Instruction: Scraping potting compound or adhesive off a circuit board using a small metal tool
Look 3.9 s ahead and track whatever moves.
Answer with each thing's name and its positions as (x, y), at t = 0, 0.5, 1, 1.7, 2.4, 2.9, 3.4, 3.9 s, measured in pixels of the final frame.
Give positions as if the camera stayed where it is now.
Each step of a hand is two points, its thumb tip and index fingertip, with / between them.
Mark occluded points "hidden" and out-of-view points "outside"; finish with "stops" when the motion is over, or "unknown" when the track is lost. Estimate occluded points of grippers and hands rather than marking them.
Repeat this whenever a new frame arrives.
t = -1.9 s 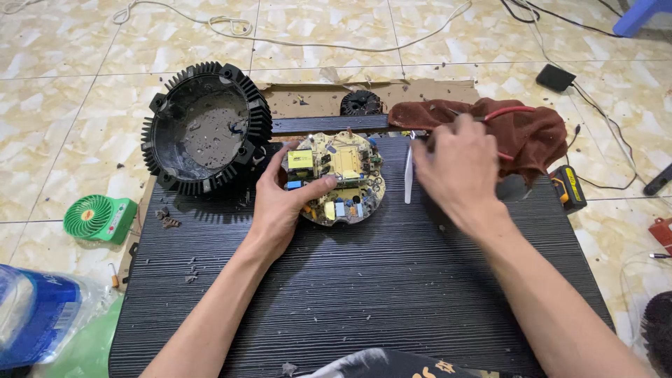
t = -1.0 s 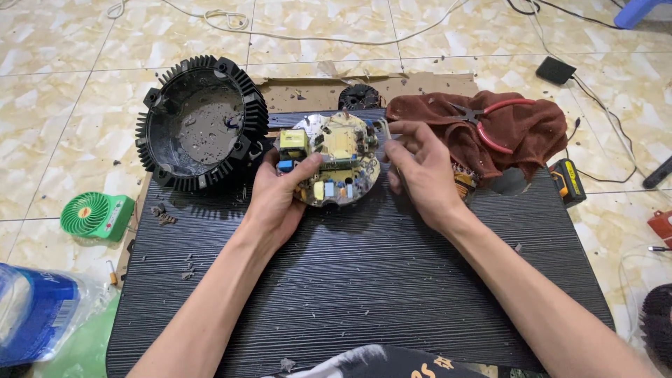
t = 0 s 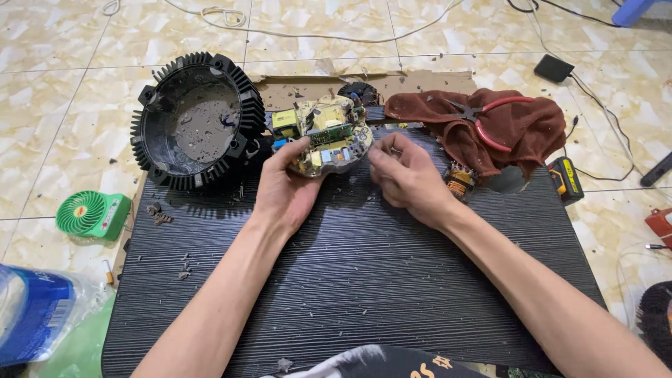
round circuit board: (323, 138) (326, 137) (331, 166) (327, 158) (324, 159) (338, 163) (343, 159) (350, 148)
metal tweezers: (393, 155) (405, 143) (395, 134) (397, 167) (396, 174) (399, 159) (401, 160) (411, 160)
left hand: (309, 136)/(301, 136) (277, 127)/(308, 125) (319, 142)/(321, 146) (309, 135)/(304, 139) (295, 138)/(291, 136) (210, 131)/(262, 137) (212, 132)/(247, 136) (310, 132)/(297, 140)
right hand: (374, 149)/(375, 147) (375, 130)/(389, 130) (364, 114)/(366, 121) (393, 138)/(377, 132) (392, 146)/(378, 145) (375, 153)/(379, 152) (381, 147)/(384, 151) (393, 136)/(397, 145)

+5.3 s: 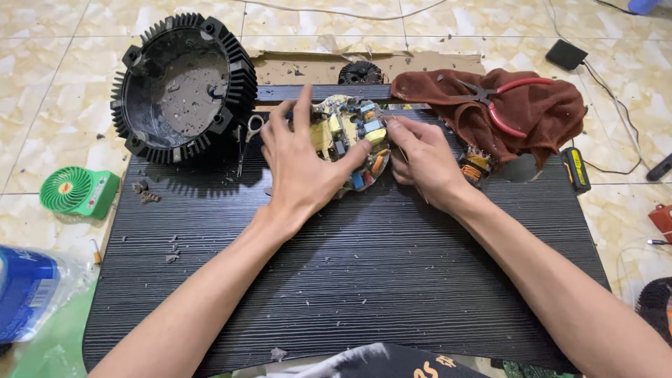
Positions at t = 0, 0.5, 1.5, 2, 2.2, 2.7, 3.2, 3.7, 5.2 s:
metal tweezers: (405, 160) (412, 159) (406, 163) (416, 171) (416, 171) (411, 166) (399, 161) hidden (413, 160)
left hand: (371, 142)/(311, 86) (360, 141)/(324, 116) (346, 147)/(321, 114) (344, 146)/(323, 111) (346, 146)/(324, 109) (345, 147)/(324, 110) (346, 145)/(320, 111) (345, 142)/(316, 113) (342, 108)/(329, 87)
right hand: (393, 123)/(377, 120) (392, 125)/(382, 113) (393, 138)/(399, 127) (393, 143)/(399, 136) (395, 145)/(399, 151) (392, 142)/(399, 166) (391, 147)/(393, 168) (396, 129)/(389, 152) (377, 143)/(380, 146)

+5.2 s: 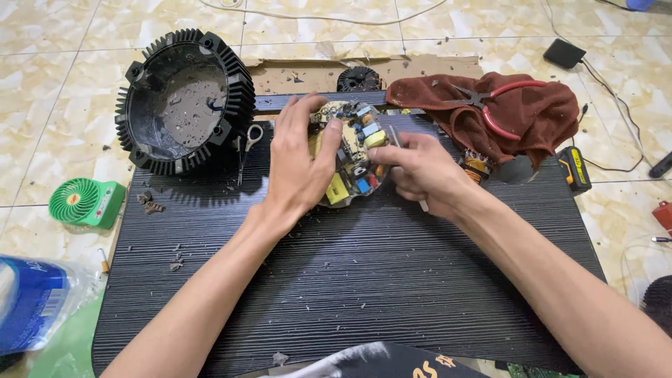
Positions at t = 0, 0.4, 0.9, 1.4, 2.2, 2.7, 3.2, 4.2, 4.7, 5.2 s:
round circuit board: (340, 152) (351, 113) (335, 118) (334, 118) (331, 127) stops
metal tweezers: (407, 168) (413, 162) (402, 163) (383, 147) (380, 160) (375, 165) (376, 165) (387, 155) (378, 164) (370, 171)
left hand: (337, 119)/(325, 99) (359, 125)/(327, 109) (337, 117)/(307, 114) (334, 115)/(305, 113) (332, 118)/(291, 94) (331, 122)/(294, 93) (334, 124)/(302, 90) (339, 124)/(305, 96) stops
right hand: (372, 152)/(376, 155) (382, 129)/(383, 137) (392, 137)/(378, 143) (373, 146)/(368, 140) (384, 154)/(367, 152) (376, 155)/(363, 159) (376, 161)/(372, 162) (377, 157)/(366, 154) (365, 161)/(365, 163) (359, 167)/(363, 170)

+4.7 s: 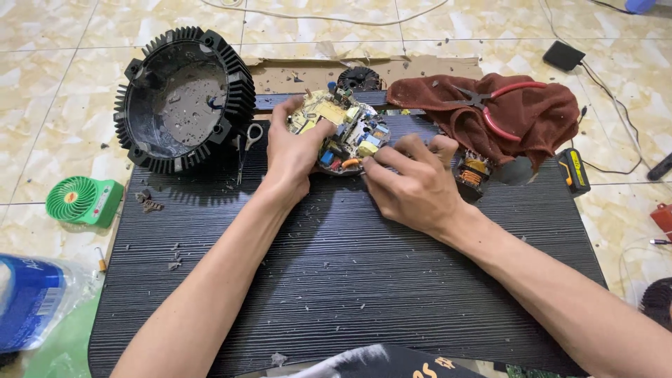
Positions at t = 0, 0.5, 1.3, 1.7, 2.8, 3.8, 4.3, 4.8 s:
round circuit board: (336, 130) (333, 132) (339, 134) (337, 131) (331, 124) (332, 125) (326, 123) (324, 120)
metal tweezers: (378, 168) (370, 175) (371, 175) (373, 168) (373, 161) (375, 157) (370, 167) (390, 133)
left hand: (336, 126)/(302, 100) (338, 129)/(306, 97) (336, 127)/(309, 101) (335, 124)/(305, 102) (326, 112)/(284, 96) (327, 114)/(287, 106) (320, 115)/(277, 110) (315, 106)/(275, 111)
right hand: (365, 165)/(364, 167) (358, 171)/(363, 174) (361, 172)/(370, 176) (367, 168)/(378, 173) (368, 164)/(377, 164) (372, 159)/(381, 161) (372, 167)/(377, 174) (385, 140)/(395, 130)

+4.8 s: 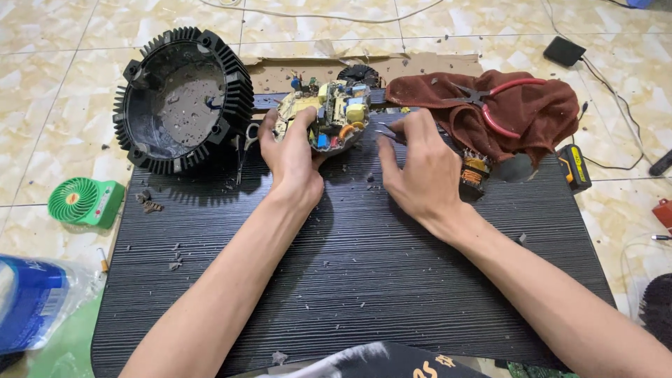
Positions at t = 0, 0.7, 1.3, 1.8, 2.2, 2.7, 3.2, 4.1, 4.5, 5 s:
round circuit board: (322, 118) (327, 119) (337, 128) (343, 130) (348, 132) (342, 117) (330, 116) (330, 112) (327, 115) (329, 117)
metal tweezers: (388, 130) (380, 132) (392, 148) (391, 152) (391, 157) (381, 162) (373, 150) (376, 158) (372, 164) (366, 160)
left hand: (312, 104)/(273, 110) (315, 111)/(279, 115) (326, 119)/(291, 108) (331, 121)/(301, 108) (334, 123)/(309, 108) (332, 106)/(298, 101) (327, 109)/(288, 115) (344, 121)/(289, 109) (335, 122)/(277, 109) (340, 121)/(282, 112)
right hand: (383, 138)/(393, 127) (372, 130)/(371, 129) (369, 150)/(374, 153) (372, 155)/(380, 161) (370, 157)/(381, 166) (368, 162)/(368, 168) (367, 153)/(360, 144) (372, 159)/(363, 152) (370, 163)/(359, 159) (361, 161)/(362, 157)

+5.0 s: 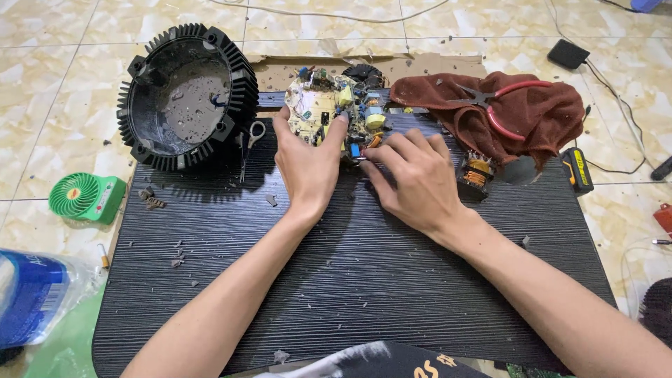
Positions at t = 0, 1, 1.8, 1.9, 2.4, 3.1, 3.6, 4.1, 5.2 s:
metal tweezers: (372, 159) (364, 162) (368, 160) (371, 159) (363, 166) (370, 156) (374, 149) (370, 156) (412, 162)
left hand: (346, 119)/(287, 108) (339, 113)/(287, 117) (344, 110)/(294, 107) (338, 110)/(292, 107) (333, 114)/(300, 113) (333, 103)/(288, 118) (324, 101)/(281, 121) (323, 95)/(291, 116) (321, 118)/(284, 115)
right hand: (367, 159)/(367, 155) (357, 159)/(369, 162) (366, 159)/(375, 161) (370, 157)/(378, 159) (364, 160)/(372, 167) (352, 179)/(364, 181) (369, 151)/(379, 148) (367, 158)/(372, 157) (402, 149)/(379, 122)

